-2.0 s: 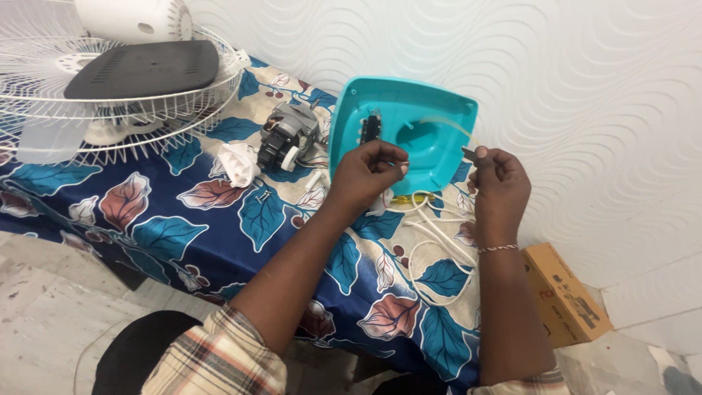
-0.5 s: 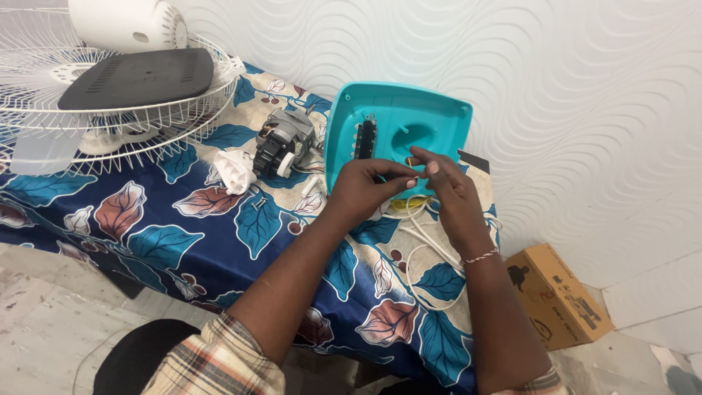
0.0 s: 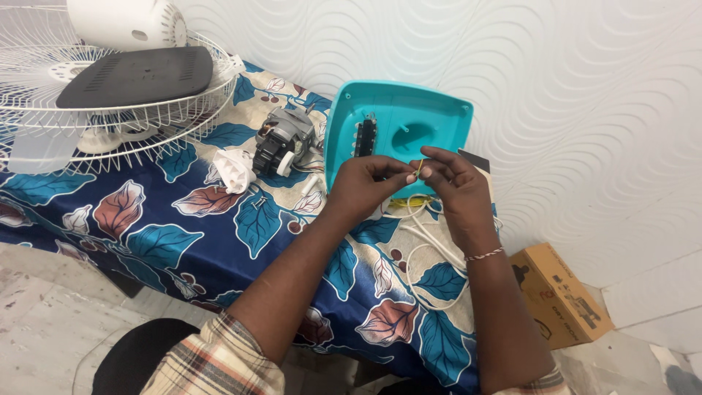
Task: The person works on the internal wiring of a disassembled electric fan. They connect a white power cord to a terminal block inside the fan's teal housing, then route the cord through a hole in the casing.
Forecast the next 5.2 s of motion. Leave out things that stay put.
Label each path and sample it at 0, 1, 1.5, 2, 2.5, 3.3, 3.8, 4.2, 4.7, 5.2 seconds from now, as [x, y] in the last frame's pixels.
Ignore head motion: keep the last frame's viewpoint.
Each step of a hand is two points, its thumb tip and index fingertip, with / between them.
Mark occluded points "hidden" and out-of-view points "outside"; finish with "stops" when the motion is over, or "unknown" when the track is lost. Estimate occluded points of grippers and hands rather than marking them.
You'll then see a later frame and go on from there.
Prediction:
right hand: [424, 170]/[423, 150] [408, 179]/[437, 162] [413, 179]/[435, 146] [416, 173]/[411, 172] [417, 172]/[417, 170] [417, 177]/[418, 174] [427, 170]/[419, 173] [428, 171]/[420, 176] [422, 170]/[417, 177] [419, 175]/[418, 171]

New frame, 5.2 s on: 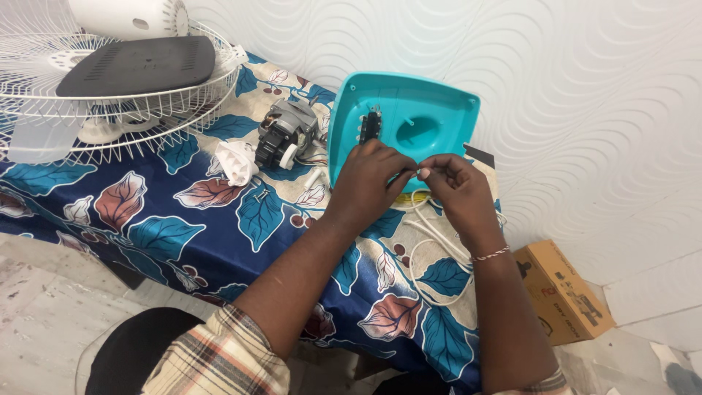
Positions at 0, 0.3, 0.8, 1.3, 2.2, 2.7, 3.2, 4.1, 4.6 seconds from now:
right hand: [423, 172]/[422, 168] [422, 177]/[425, 171] [421, 178]/[424, 174] [422, 176]/[422, 176] [428, 170]/[429, 173] [425, 169]/[422, 180] [424, 171]/[420, 182] [420, 176]/[428, 172] [429, 169]/[422, 173]

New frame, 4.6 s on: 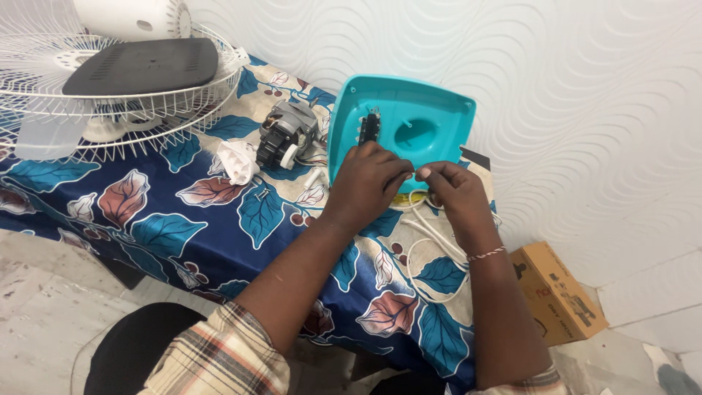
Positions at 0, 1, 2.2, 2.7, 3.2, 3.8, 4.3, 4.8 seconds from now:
thin yellow wire: [419, 172] [419, 178] [416, 176] [417, 179] [413, 172] [411, 173] [418, 172] [428, 197]
left hand: [409, 178]/[409, 170] [405, 181]/[412, 173] [404, 180]/[410, 171] [406, 183]/[411, 175] [403, 175]/[405, 169] [402, 175]/[405, 167] [403, 172]/[402, 166] [397, 171]/[400, 152]
right hand: [426, 171]/[418, 175] [424, 174]/[418, 184] [428, 172]/[420, 181] [416, 185]/[424, 179] [417, 170]/[412, 176] [414, 174]/[413, 174] [422, 174]/[421, 167] [469, 172]/[473, 166]

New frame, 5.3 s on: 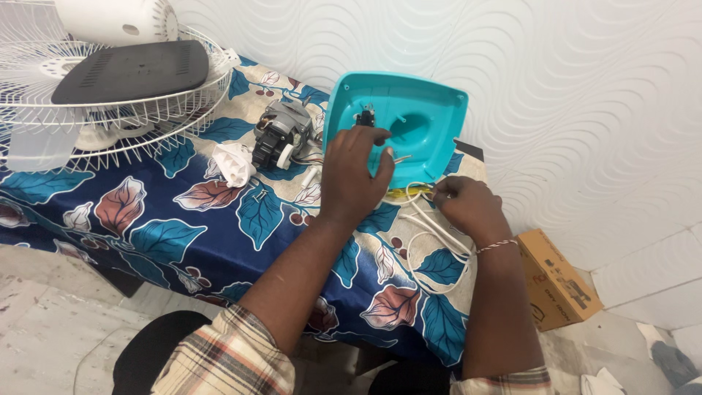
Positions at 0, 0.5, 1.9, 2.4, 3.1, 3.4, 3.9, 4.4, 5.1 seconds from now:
thin yellow wire: [426, 189] [447, 152] [468, 173] [429, 183] [410, 160] [419, 160] [421, 157] [426, 154] [411, 155]
left hand: [388, 152]/[387, 136] [380, 146]/[380, 134] [394, 172]/[390, 154] [389, 166]/[389, 159] [389, 167]/[389, 162] [393, 170]/[390, 165] [394, 172]/[391, 168] [394, 170]/[390, 169] [393, 171]/[389, 161]
right hand: [438, 197]/[435, 193] [479, 151]/[476, 152] [497, 159]/[516, 150] [462, 163]/[463, 157] [408, 171]/[411, 166] [423, 167]/[425, 165] [424, 159]/[429, 159] [435, 155]/[430, 151] [409, 164]/[411, 158]

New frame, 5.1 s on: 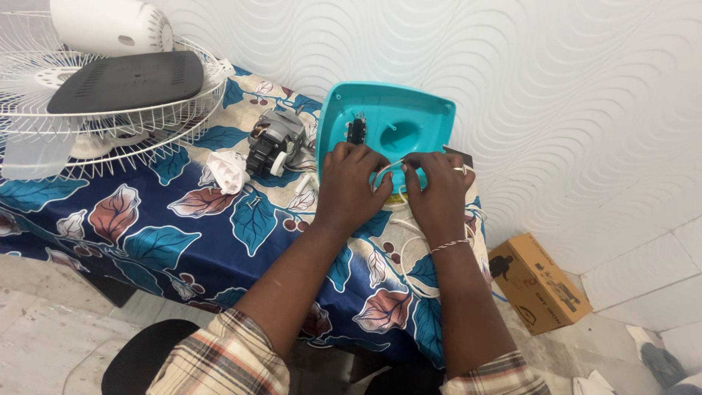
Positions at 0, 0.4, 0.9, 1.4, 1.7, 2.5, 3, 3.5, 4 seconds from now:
thin yellow wire: [407, 161] [402, 165] [411, 159] [430, 163] [421, 161] [413, 160] [418, 163] [415, 159] [423, 161]
left hand: [389, 177]/[385, 167] [395, 171]/[389, 165] [396, 179]/[384, 163] [382, 173]/[373, 174] [387, 172]/[379, 159] [394, 170]/[388, 160] [376, 155]/[377, 145] [372, 151]/[372, 149] [381, 156]/[379, 153]
right hand: [405, 170]/[407, 164] [403, 169]/[404, 165] [412, 165]/[414, 161] [438, 172]/[435, 155] [420, 169]/[420, 158] [412, 167]/[415, 161] [377, 215]/[387, 197] [402, 189]/[407, 186] [428, 164]/[432, 163]

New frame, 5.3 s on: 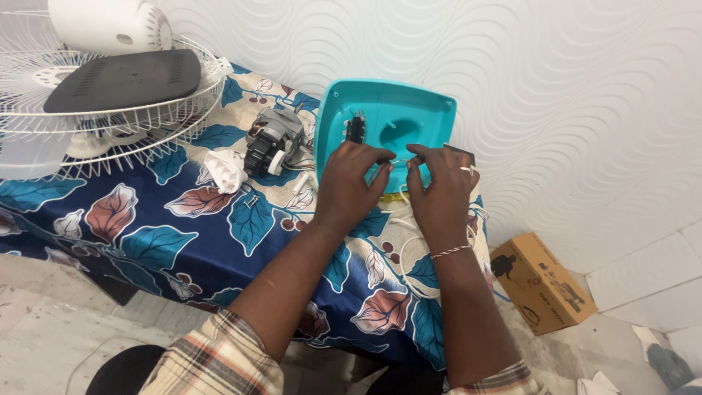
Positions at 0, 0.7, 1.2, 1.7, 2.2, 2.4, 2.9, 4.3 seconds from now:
thin yellow wire: [412, 160] [408, 163] [408, 164] [451, 158] [398, 162] [395, 157] [380, 146] [442, 145]
left hand: [389, 168]/[391, 157] [388, 174]/[387, 169] [390, 178]/[385, 174] [393, 175]/[389, 165] [384, 161]/[386, 154] [355, 140]/[354, 137] [305, 119]/[306, 119] [450, 155]/[442, 127]
right hand: [409, 167]/[408, 150] [409, 165]/[404, 153] [416, 168]/[403, 158] [459, 157]/[460, 144] [399, 168]/[407, 148] [413, 165]/[413, 157] [443, 177]/[442, 170] [449, 155]/[447, 142]

